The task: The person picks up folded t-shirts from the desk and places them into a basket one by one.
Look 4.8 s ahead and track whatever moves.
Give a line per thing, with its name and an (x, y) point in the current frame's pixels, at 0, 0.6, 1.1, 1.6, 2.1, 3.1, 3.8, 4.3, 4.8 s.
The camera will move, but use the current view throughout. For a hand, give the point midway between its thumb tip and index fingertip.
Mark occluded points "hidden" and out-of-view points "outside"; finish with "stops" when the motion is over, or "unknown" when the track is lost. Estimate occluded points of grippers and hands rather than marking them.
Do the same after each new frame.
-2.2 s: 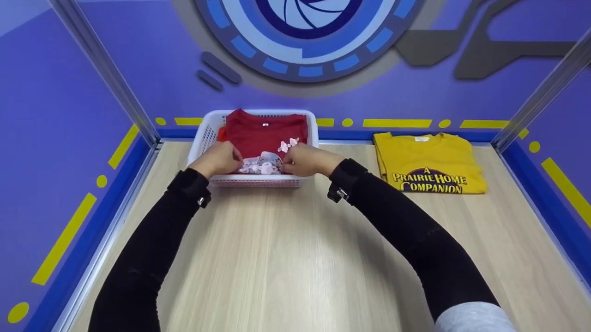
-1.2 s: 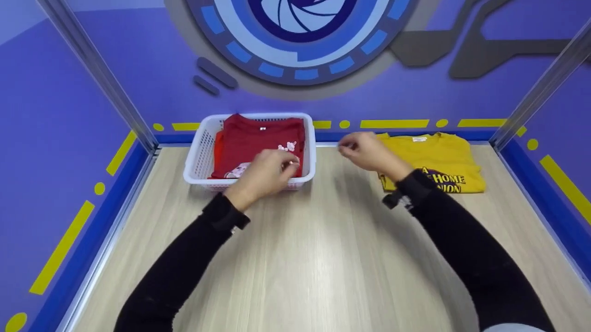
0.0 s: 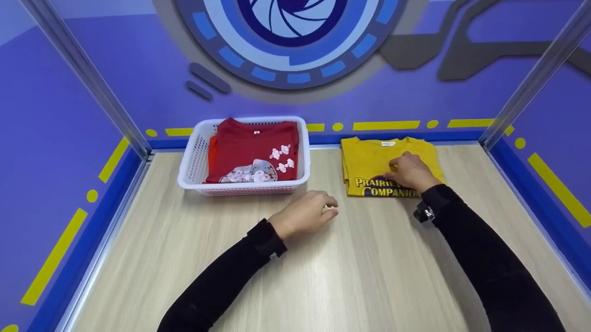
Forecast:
yellow printed t-shirt: (392, 168) (354, 179) (355, 180) (354, 187) (354, 207) (340, 235) stops
left hand: (341, 212) (340, 190) (335, 184) (335, 193) (342, 213) (319, 242) (298, 208) stops
right hand: (390, 175) (353, 188) (371, 174) (371, 184) (366, 207) (363, 228) (372, 200) stops

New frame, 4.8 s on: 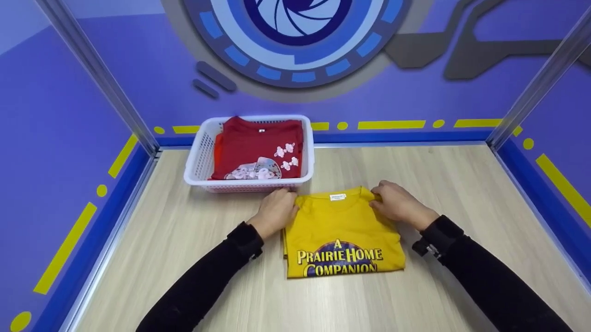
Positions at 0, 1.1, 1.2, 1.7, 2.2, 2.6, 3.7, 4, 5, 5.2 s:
yellow printed t-shirt: (342, 231) (330, 216) (325, 209) (289, 186) (253, 167) (250, 156) (253, 150) stops
left hand: (300, 207) (288, 191) (281, 186) (238, 166) (203, 140) (201, 125) (215, 127) stops
right hand: (372, 202) (377, 185) (374, 181) (345, 166) (309, 145) (302, 125) (299, 127) (298, 130) (298, 124) (299, 123)

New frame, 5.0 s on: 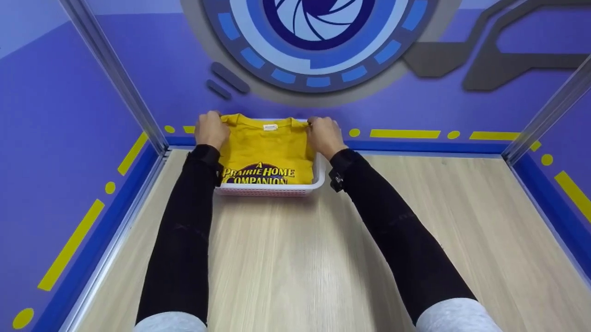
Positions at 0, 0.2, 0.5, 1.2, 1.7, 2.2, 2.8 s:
left hand: (226, 126) (225, 128) (231, 137) (255, 176) (253, 183) (255, 179) (252, 145)
right hand: (310, 129) (312, 128) (308, 135) (297, 180) (300, 187) (298, 179) (303, 141)

